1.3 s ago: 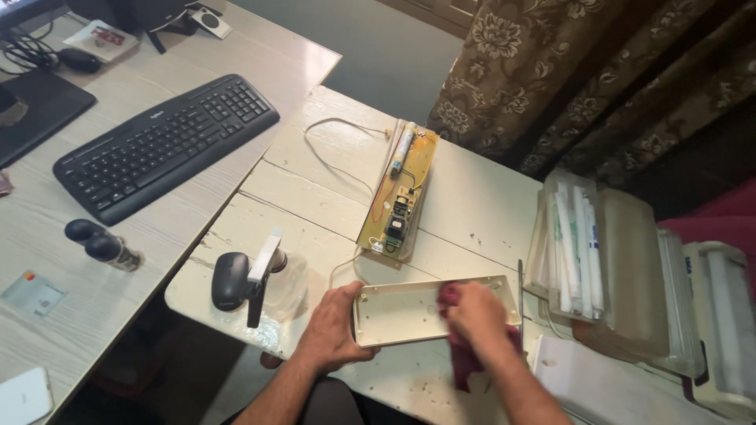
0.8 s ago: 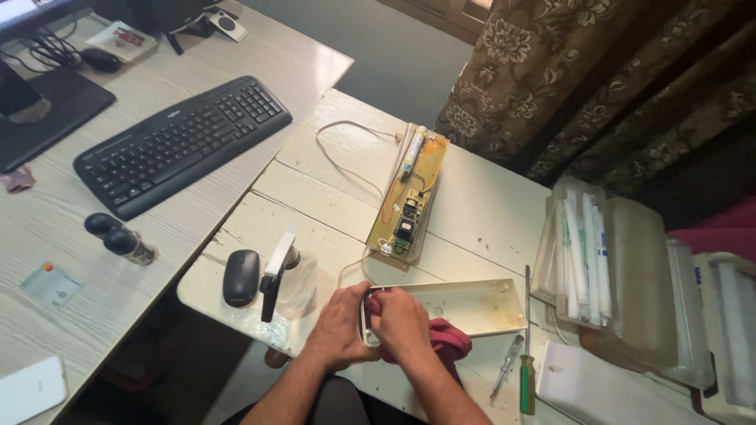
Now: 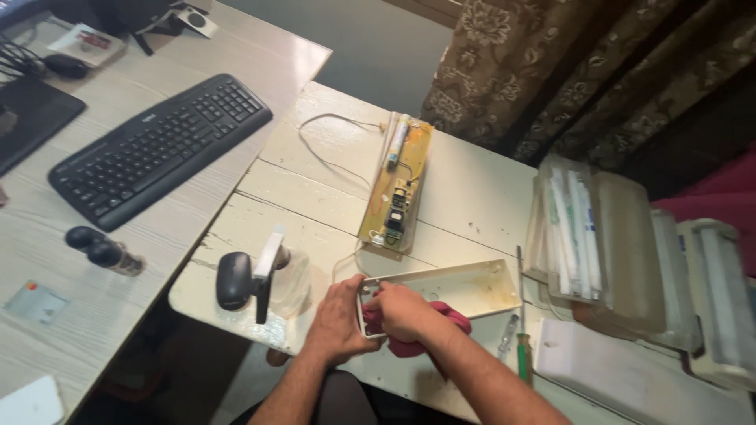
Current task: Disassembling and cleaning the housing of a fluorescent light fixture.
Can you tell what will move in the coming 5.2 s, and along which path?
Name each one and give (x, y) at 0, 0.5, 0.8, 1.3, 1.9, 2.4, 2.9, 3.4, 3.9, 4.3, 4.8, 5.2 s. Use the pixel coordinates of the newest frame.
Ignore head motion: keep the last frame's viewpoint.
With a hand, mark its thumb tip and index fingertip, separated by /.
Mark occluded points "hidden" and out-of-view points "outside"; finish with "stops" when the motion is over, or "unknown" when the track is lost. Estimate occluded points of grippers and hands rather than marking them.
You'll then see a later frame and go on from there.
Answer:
maroon cleaning cloth: (432, 326) (498, 307) (514, 317) (517, 310) (505, 310) (490, 317) (471, 321) (486, 332) (432, 336) (443, 324) (466, 334) (481, 351)
right hand: (380, 326)/(365, 310) (454, 303)/(446, 293) (500, 278)/(500, 278) (473, 292)/(477, 289) (456, 295)/(452, 283) (487, 280)/(489, 278) (427, 299)/(430, 294) (488, 286)/(488, 290) (382, 308)/(383, 304) (461, 291)/(445, 282) (505, 301)/(482, 297) (497, 323)/(521, 305)

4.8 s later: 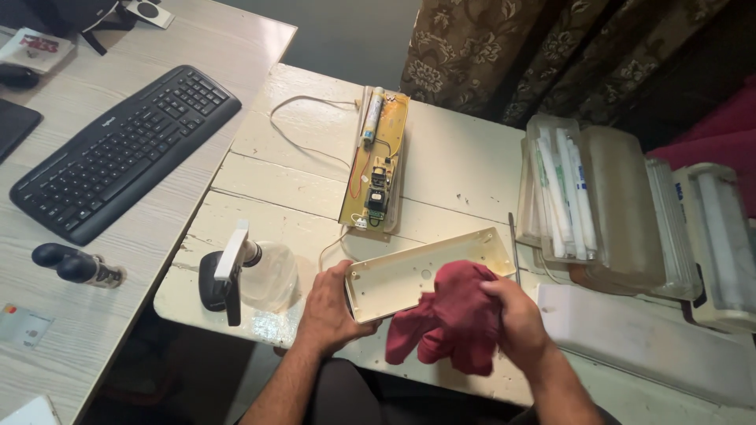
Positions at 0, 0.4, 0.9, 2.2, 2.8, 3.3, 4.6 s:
cream plastic fixture housing: (430, 275) (431, 278) (444, 281) (440, 313) (438, 307) stops
maroon cleaning cloth: (454, 316) (469, 332) (488, 333) (491, 299) stops
left hand: (375, 322)/(349, 260) (376, 325)/(349, 262) (409, 349)/(363, 290) (417, 285)/(409, 247) (418, 290)/(405, 244) stops
right hand: (491, 281)/(468, 278) (484, 304)/(508, 283) (528, 284)/(531, 278) (429, 262)/(433, 238) (417, 277)/(412, 253) (423, 265)/(413, 246) (423, 284)/(437, 246)

